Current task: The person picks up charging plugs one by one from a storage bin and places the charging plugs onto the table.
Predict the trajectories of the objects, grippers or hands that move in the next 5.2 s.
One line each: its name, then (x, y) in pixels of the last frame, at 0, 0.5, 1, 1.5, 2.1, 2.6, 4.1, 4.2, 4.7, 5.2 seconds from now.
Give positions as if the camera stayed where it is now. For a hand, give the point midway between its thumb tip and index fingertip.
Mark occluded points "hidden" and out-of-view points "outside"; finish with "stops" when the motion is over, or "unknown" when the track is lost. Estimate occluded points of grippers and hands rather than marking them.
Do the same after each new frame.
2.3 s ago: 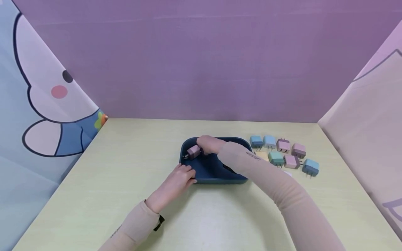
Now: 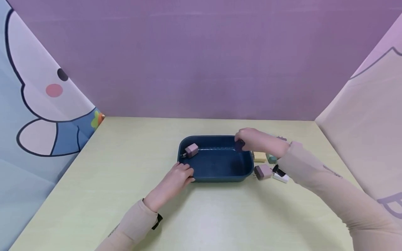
dark purple charging plug: (240, 144) (258, 150) (273, 154) (289, 159) (297, 166) (297, 170) (294, 174) stops
right hand: (239, 146) (258, 153) (274, 156) (288, 160) (297, 167) (297, 172) (294, 174) (293, 174) (290, 166) (273, 155)

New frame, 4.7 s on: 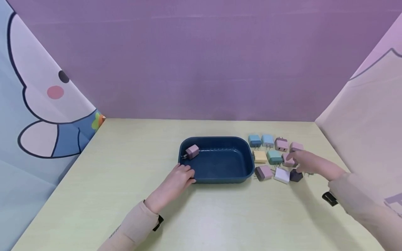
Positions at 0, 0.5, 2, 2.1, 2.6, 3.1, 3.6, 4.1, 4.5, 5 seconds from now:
right hand: (291, 166) (274, 156) (226, 145) (222, 145) (208, 147) (196, 146) (187, 147) (186, 153) (187, 155) (188, 156)

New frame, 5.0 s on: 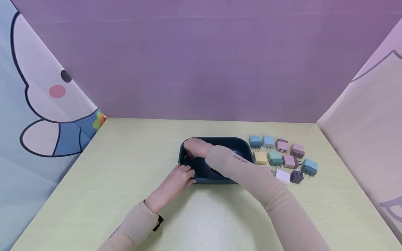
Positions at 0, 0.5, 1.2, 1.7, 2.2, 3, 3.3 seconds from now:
small pink charging plug: (190, 154) (192, 153) (198, 154) (203, 154) (209, 154) (225, 151) (235, 149)
right hand: (188, 156) (192, 155) (198, 157) (203, 157) (211, 157) (226, 154) (233, 155)

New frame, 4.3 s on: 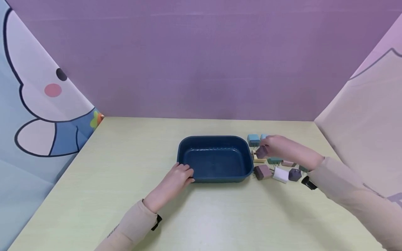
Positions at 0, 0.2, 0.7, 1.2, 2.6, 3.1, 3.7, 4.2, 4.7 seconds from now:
small pink charging plug: (262, 151) (270, 152) (284, 157) (298, 161) (311, 175) (310, 177) (311, 180) (312, 184) hidden
right hand: (263, 153) (271, 154) (286, 155) (302, 162) (315, 176) (315, 177) (315, 182) (315, 183) unknown

